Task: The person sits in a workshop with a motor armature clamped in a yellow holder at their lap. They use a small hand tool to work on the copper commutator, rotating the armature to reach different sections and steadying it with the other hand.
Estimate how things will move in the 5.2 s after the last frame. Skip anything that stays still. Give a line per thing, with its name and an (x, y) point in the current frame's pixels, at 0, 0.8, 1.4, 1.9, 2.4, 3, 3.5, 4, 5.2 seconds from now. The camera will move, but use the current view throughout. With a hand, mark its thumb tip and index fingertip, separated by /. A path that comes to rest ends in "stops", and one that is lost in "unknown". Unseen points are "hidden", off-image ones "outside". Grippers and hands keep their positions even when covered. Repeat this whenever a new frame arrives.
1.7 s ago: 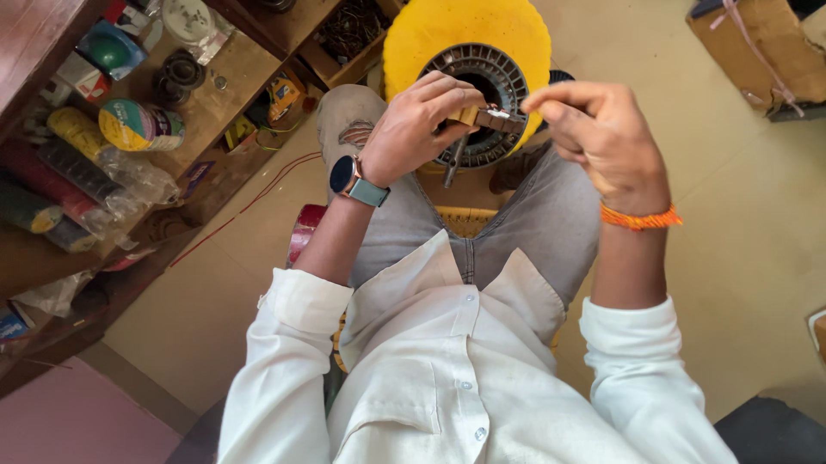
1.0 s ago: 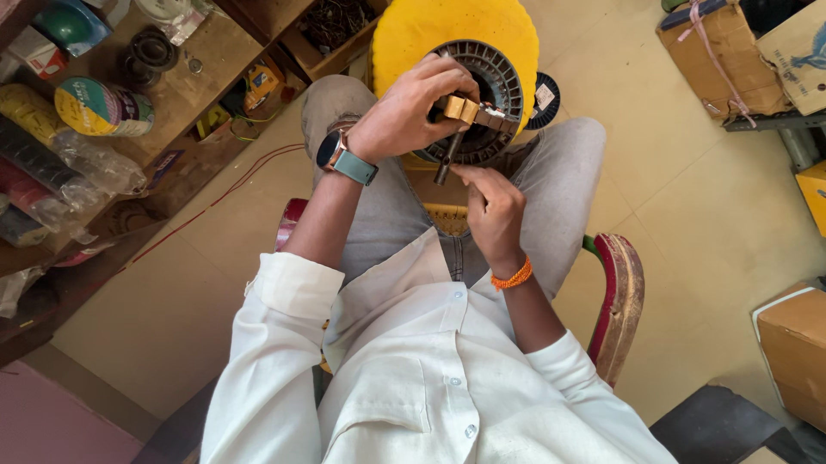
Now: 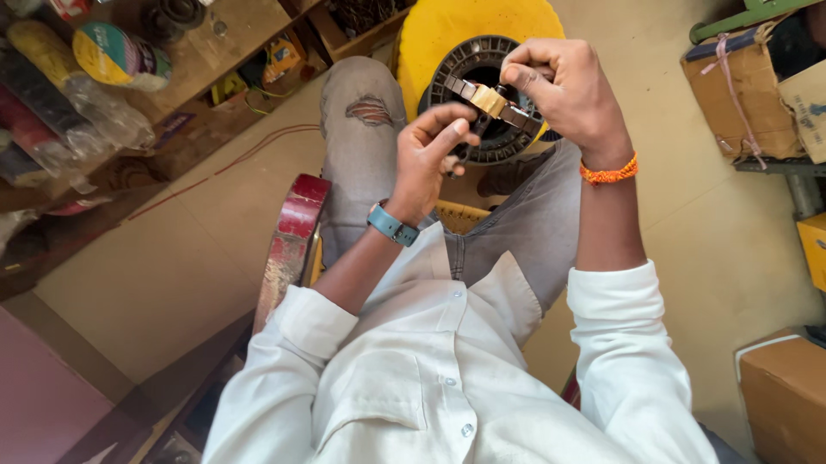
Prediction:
left hand: (461, 125)/(468, 114) (466, 130)/(472, 125) (493, 131)/(505, 106) (486, 129)/(506, 99) (473, 203)/(489, 185) (454, 113)/(458, 108) (472, 114)/(474, 113) (495, 138)/(510, 109) (495, 124)/(502, 93)
right hand: (504, 71)/(506, 75) (536, 71)/(536, 76) (587, 109)/(577, 118) (481, 168)/(469, 158) (488, 219)/(489, 214) (501, 51)/(507, 52) (543, 79)/(541, 79) (601, 112)/(591, 110) (487, 166)/(474, 152)

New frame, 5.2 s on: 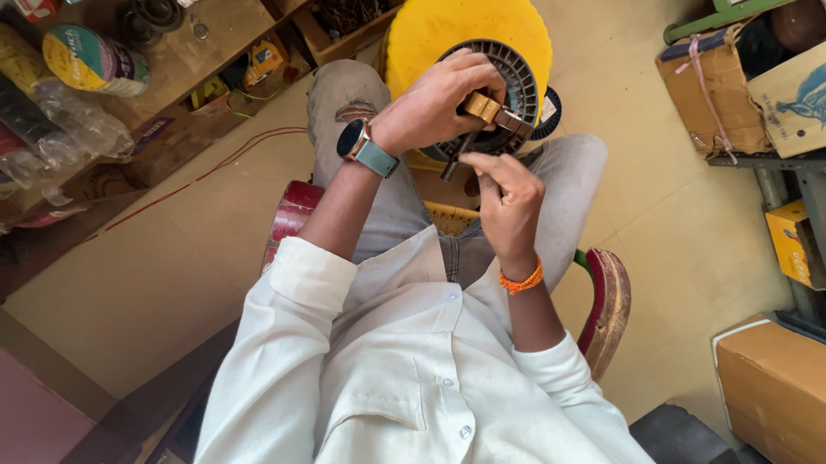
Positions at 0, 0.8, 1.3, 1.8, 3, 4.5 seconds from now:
motor armature with copper windings and shaft: (487, 112) (482, 106) (491, 99) (496, 100) (489, 111) (472, 105)
left hand: (485, 126)/(493, 96) (473, 202)/(484, 187) (466, 114)/(472, 116) (484, 111)/(473, 108) (479, 122)/(499, 97) (441, 117)/(445, 113)
right hand: (479, 168)/(467, 154) (487, 224)/(489, 214) (506, 65)/(497, 63) (556, 105)/(550, 107) (489, 163)/(477, 141) (497, 71)/(491, 67)

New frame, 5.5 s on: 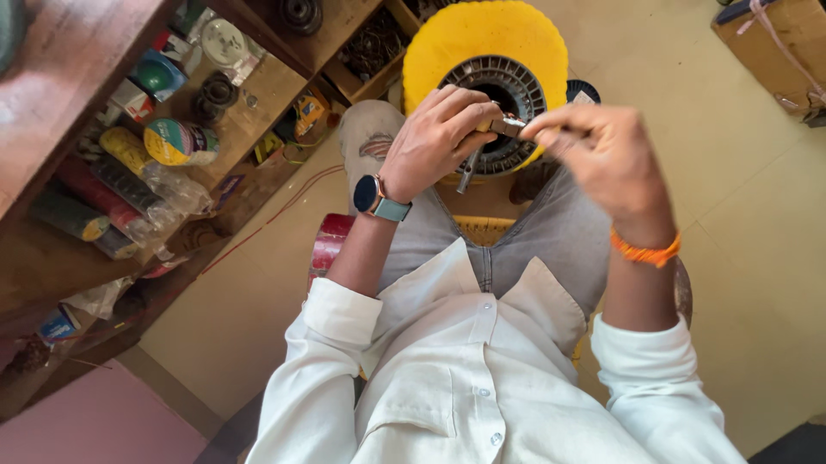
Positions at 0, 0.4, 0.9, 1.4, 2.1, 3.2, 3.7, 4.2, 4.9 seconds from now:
left hand: (494, 141)/(497, 110) (488, 137)/(501, 113) (474, 202)/(497, 185) (455, 138)/(461, 132) (475, 136)/(471, 136) (491, 132)/(497, 100) (484, 210)/(490, 195) (470, 132)/(477, 129) (477, 138)/(468, 125)
right hand: (540, 133)/(529, 129) (497, 172)/(479, 161) (507, 219)/(494, 207) (479, 78)/(479, 78) (570, 112)/(566, 112) (475, 180)/(462, 170) (503, 224)/(499, 218) (496, 75)/(496, 76) (585, 101)/(582, 101)

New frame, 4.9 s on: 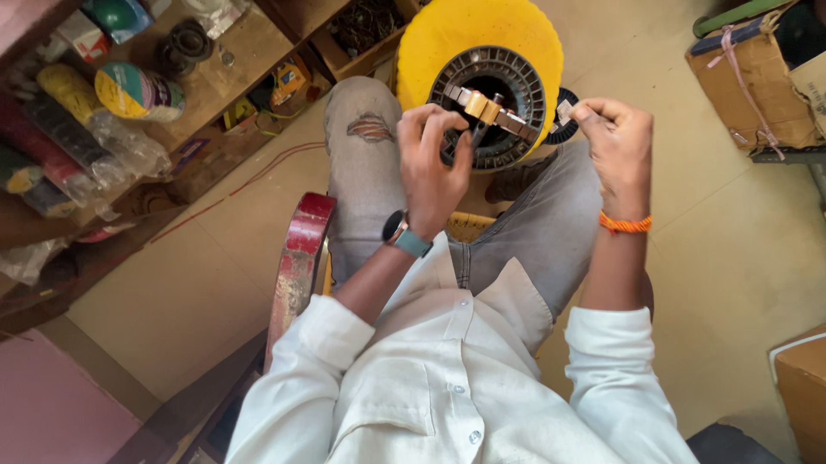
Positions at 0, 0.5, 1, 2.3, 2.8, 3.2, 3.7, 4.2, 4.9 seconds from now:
left hand: (472, 131)/(465, 116) (490, 137)/(500, 102) (486, 130)/(516, 94) (479, 123)/(478, 120) (487, 133)/(490, 100) (478, 126)/(498, 102) (483, 123)/(498, 101) (481, 120)/(500, 96) (454, 152)/(455, 155)
right hand: (578, 109)/(573, 108) (507, 155)/(498, 150) (494, 176)/(478, 158) (525, 105)/(523, 102) (576, 106)/(571, 106) (572, 112)/(565, 114) (474, 148)/(473, 142) (483, 178)/(480, 160) (520, 82)/(524, 94)

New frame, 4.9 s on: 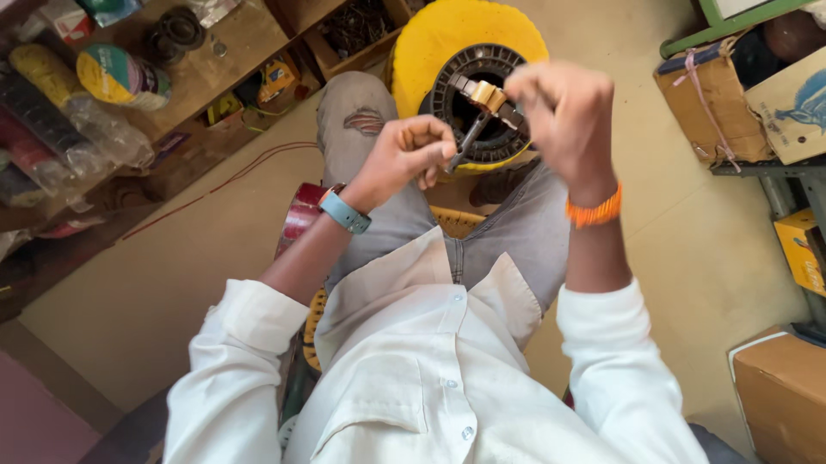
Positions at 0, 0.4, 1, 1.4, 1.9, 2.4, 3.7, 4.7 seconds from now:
motor armature with copper windings and shaft: (489, 99) (494, 100) (483, 108) (496, 111) (489, 113) (489, 114) (488, 118) (485, 121)
left hand: (450, 149)/(451, 153) (461, 124)/(463, 133) (464, 118)/(456, 118) (460, 137)/(468, 86) (448, 154)/(451, 111) (453, 150)/(453, 116) (455, 147)/(454, 115) (458, 146)/(454, 116)
right hand: (519, 81)/(521, 94) (537, 59)/(535, 71) (552, 119)/(551, 128) (539, 141)/(536, 149) (541, 135)/(544, 134) (491, 138)/(496, 117) (480, 135)/(494, 126) (524, 111)/(519, 120)

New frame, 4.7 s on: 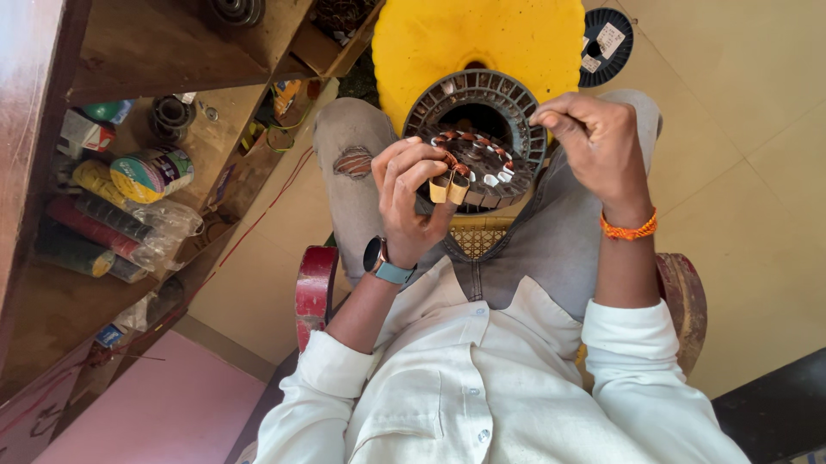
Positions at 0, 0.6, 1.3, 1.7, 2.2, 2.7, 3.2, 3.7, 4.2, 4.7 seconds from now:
motor armature with copper windings and shaft: (472, 169) (469, 170) (477, 170) (475, 173) (468, 168) (460, 153) (475, 140) (472, 147) (484, 125) (485, 116)
left hand: (457, 183)/(438, 165) (438, 189)/(445, 148) (443, 177)/(465, 172) (458, 157)/(454, 138) (436, 179)/(475, 152) (452, 165)/(463, 137) (458, 155)/(471, 122) (444, 246)/(460, 225) (463, 139)/(473, 131) (480, 123)/(482, 118)
right hand: (537, 113)/(536, 117) (537, 140)/(528, 133) (537, 141)/(526, 142) (537, 140)/(528, 142) (540, 142)/(539, 139) (481, 192)/(482, 187) (478, 197)/(472, 190) (484, 256)/(471, 252) (481, 86)/(482, 82) (563, 78)/(560, 73)

